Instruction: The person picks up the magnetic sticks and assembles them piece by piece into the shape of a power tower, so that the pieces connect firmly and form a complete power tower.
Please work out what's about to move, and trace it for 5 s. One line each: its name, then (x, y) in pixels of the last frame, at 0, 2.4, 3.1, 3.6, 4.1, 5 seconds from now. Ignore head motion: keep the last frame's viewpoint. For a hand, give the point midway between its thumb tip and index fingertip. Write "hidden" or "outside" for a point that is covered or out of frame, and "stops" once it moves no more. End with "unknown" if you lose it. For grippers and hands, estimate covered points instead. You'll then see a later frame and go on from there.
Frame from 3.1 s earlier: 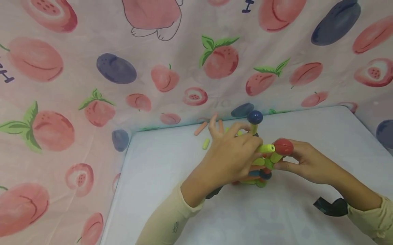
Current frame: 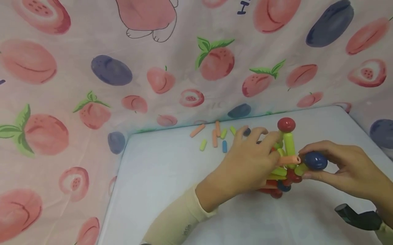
magnetic stick and ball tower: (284, 167) (283, 170) (287, 171) (279, 167) (255, 154) (250, 151)
long yellow-green magnetic stick: (289, 145) (287, 149) (289, 150) (281, 144) hidden hidden
long peach magnetic stick: (287, 161) (305, 155) (308, 152) (298, 146) (259, 132) (254, 128)
long yellow-green magnetic stick: (234, 131) (250, 140) (287, 167) (279, 158) (258, 149) (251, 146)
left hand: (277, 169) (252, 139) (287, 161) (262, 161) (243, 160) (223, 151)
right hand: (302, 167) (318, 150) (302, 180) (290, 172) (265, 161) (258, 158)

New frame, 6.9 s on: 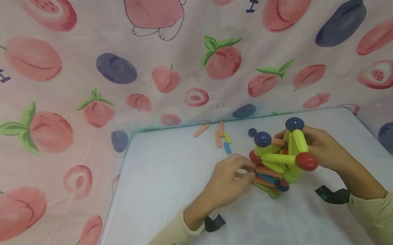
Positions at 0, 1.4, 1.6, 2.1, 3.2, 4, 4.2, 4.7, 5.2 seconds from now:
magnetic stick and ball tower: (278, 161) (287, 164) (286, 158) (273, 163) hidden (273, 150) (271, 150) (267, 151) (265, 152)
long yellow-green magnetic stick: (278, 159) (290, 163) (288, 161) hidden hidden hidden hidden hidden hidden
long peach magnetic stick: (278, 142) hidden hidden (270, 159) hidden hidden hidden (274, 152) (269, 155)
short yellow-green magnetic stick: (300, 141) (305, 138) (298, 135) (281, 134) hidden (260, 125) stops
short blue magnetic stick: (227, 148) (298, 153) (294, 151) (297, 147) hidden (280, 127) (278, 126) (279, 125) (276, 122)
short yellow-green magnetic stick: (227, 137) (227, 137) (227, 137) (227, 137) (273, 138) (282, 142) (279, 143) (276, 140) (276, 141)
right hand: (283, 143) (313, 163) (311, 154) (296, 137) unknown

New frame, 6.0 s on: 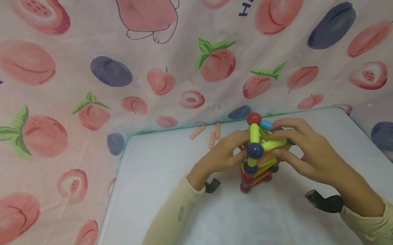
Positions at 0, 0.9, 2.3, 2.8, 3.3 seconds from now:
magnetic stick and ball tower: (258, 155) (255, 158) (251, 159) (251, 162) (252, 165)
long yellow-green magnetic stick: hidden (247, 147) (246, 153) (250, 158) (254, 164)
short yellow-green magnetic stick: (254, 133) (252, 138) (250, 142) (253, 148) (257, 155)
short blue magnetic stick: (266, 125) (264, 127) (253, 128) (251, 133) (248, 138)
short yellow-green magnetic stick: (274, 144) (274, 142) (273, 139) (270, 139) (267, 140)
long peach magnetic stick: (212, 140) (212, 140) (267, 133) (272, 135) (278, 137)
long peach magnetic stick: (197, 132) (197, 132) hidden (200, 130) (232, 126)
left hand: (253, 146) (228, 147) (227, 126) (199, 133) (235, 134)
right hand: (271, 143) (268, 145) (262, 142) unknown

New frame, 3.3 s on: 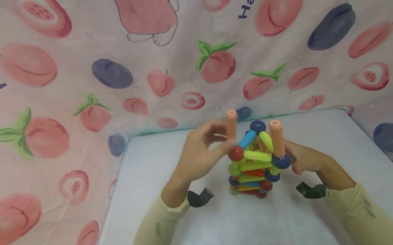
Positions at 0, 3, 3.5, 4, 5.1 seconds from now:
magnetic stick and ball tower: (252, 167) (247, 163) (244, 166) stops
short yellow-green magnetic stick: (257, 157) (260, 141) (255, 145) (255, 142) (254, 141)
short yellow-green magnetic stick: (266, 142) (246, 132) (238, 140) stops
long peach magnetic stick: (278, 139) (262, 114) (251, 122) (251, 118) (253, 119)
long peach magnetic stick: (232, 127) (268, 139) (267, 147) (267, 141) (266, 140)
long peach magnetic stick: hidden (235, 123) (227, 139) (229, 133) (231, 131)
left hand: (234, 136) (240, 136) (233, 149) (231, 143) (233, 141)
right hand: (269, 153) (255, 147) (255, 132) unknown

